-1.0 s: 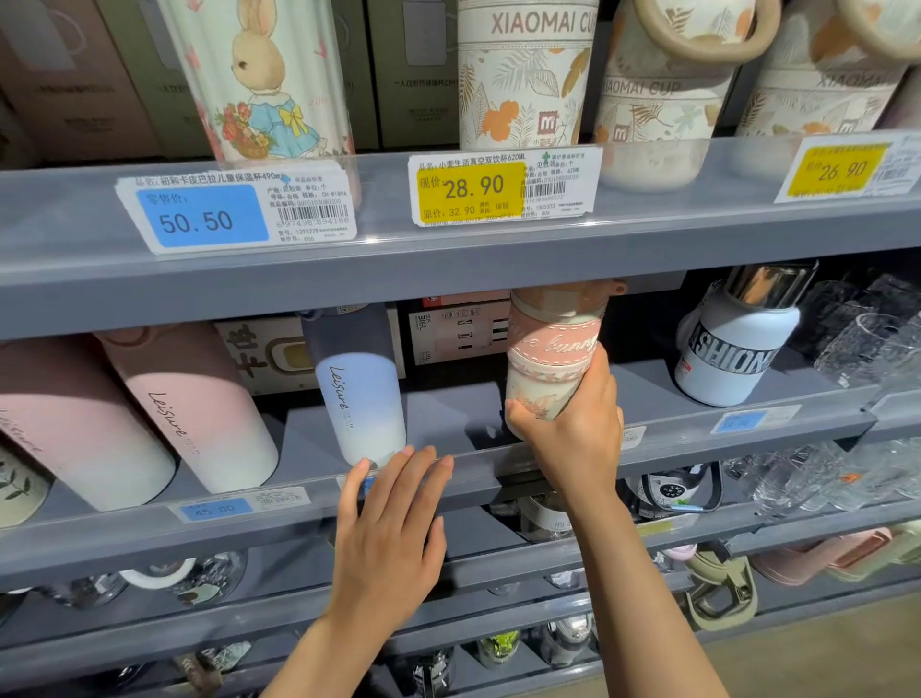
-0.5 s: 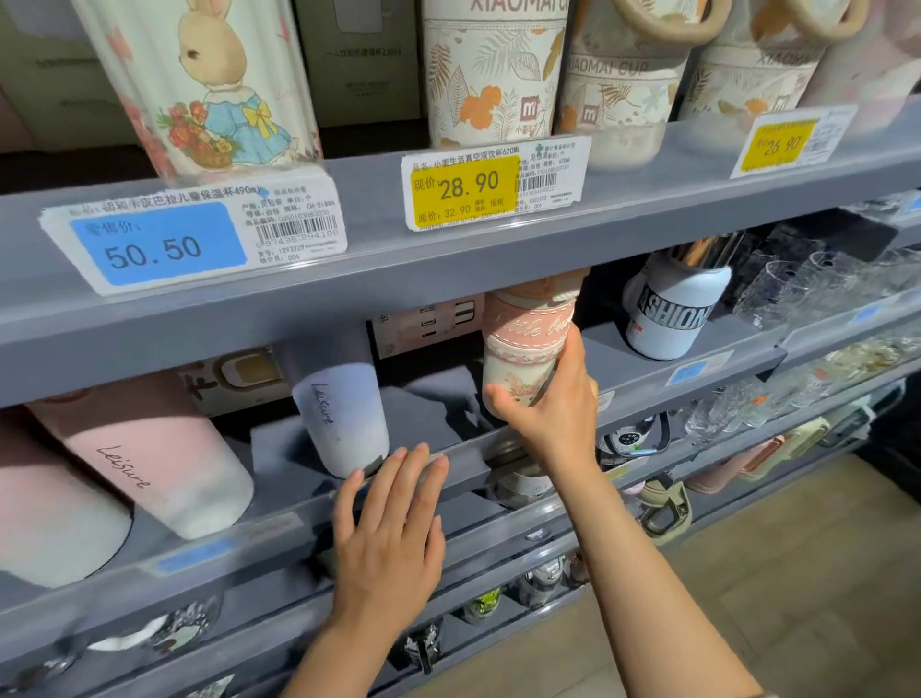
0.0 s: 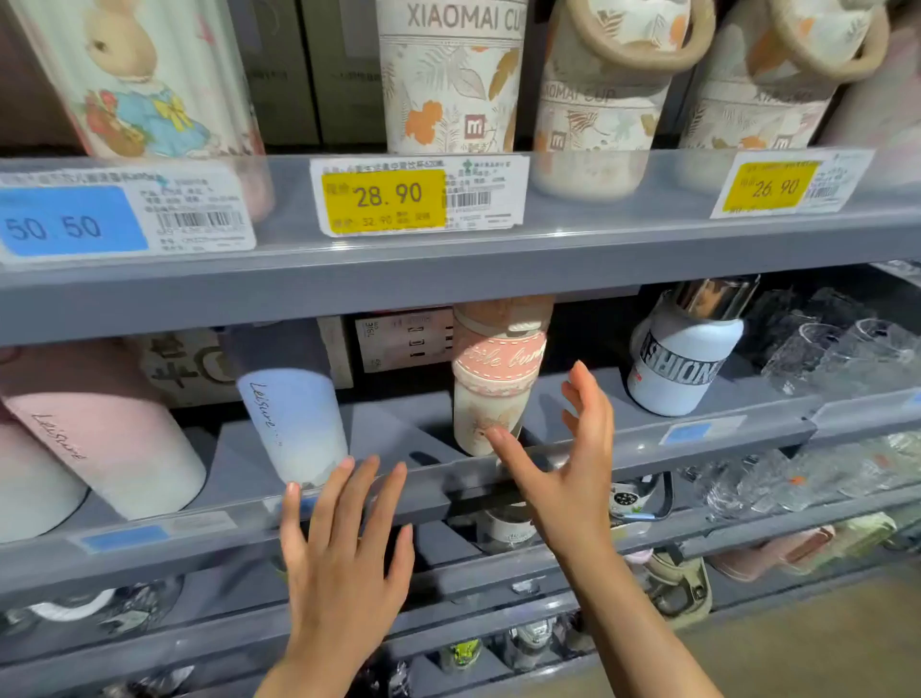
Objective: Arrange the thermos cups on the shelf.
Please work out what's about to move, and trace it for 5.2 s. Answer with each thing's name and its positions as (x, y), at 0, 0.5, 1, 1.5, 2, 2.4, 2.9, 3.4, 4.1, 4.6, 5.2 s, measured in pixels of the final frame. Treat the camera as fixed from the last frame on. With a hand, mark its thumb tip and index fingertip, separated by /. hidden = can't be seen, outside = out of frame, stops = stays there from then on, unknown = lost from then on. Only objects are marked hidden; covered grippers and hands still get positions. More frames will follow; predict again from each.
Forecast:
pink and cream bunny cup: (497, 371) (497, 371) (497, 371) (497, 371) (497, 371) (497, 371) (497, 371) (497, 371) (497, 371) (556, 360) (586, 359)
light blue bottle with silver lid: (686, 347) (686, 347) (705, 341) (696, 341) (699, 342) (695, 342) (720, 340) (718, 342) (725, 351) stops
left hand: (398, 522)/(391, 464) (601, 483)/(594, 424) (614, 478)/(592, 431) (613, 480)/(595, 431) (612, 479)/(596, 433) (615, 482)/(600, 432) (616, 484)/(600, 431) (609, 488)/(592, 429) (418, 516)/(395, 456) (405, 528)/(385, 465) (410, 526)/(382, 466)
right hand: (489, 425)/(574, 361) (657, 365)/(734, 307) (667, 368)/(733, 319) (680, 379)/(744, 310) (686, 384)/(751, 311) (680, 381)/(745, 312) (699, 381)/(777, 309) (691, 376)/(783, 314) (475, 413)/(564, 319) (517, 387)/(585, 340) (553, 389)/(617, 337)

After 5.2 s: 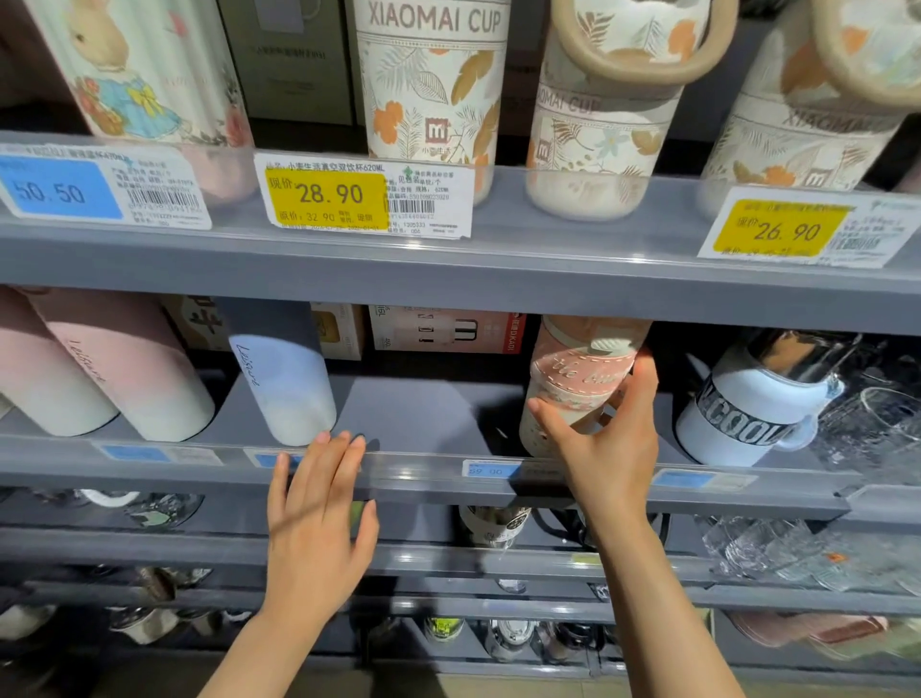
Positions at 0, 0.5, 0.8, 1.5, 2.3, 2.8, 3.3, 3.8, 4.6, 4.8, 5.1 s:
blue gradient Leisure thermos: (282, 370) (282, 370) (282, 370) (324, 372) (426, 374) (443, 385) stops
pink gradient Leisure thermos: (132, 366) (132, 366) (132, 366) (196, 360) (291, 358) (289, 364) (280, 364) (280, 364) (293, 367) (301, 370) (301, 370)
pink gradient Leisure thermos: (43, 367) (43, 367) (43, 367) (43, 367) (43, 367) (43, 367) (41, 347) (113, 351) (181, 364) stops
left hand: (367, 502)/(355, 441) (375, 497)/(357, 435) (237, 468)/(217, 412) (178, 379)/(44, 317) (294, 383)/(211, 317) (310, 400)/(222, 324) (28, 371)/outside (120, 376)/(3, 305) (181, 398)/(90, 325) (61, 422)/(54, 387) outside
right hand: (527, 404)/(605, 364) (557, 438)/(608, 395) (319, 418)/(386, 364) (258, 367)/(326, 351) (358, 368)/(429, 361) (365, 390)/(454, 356) (77, 412)/(110, 371) (118, 424)/(145, 381) (245, 400)/(323, 343) (221, 414)/(269, 375) outside

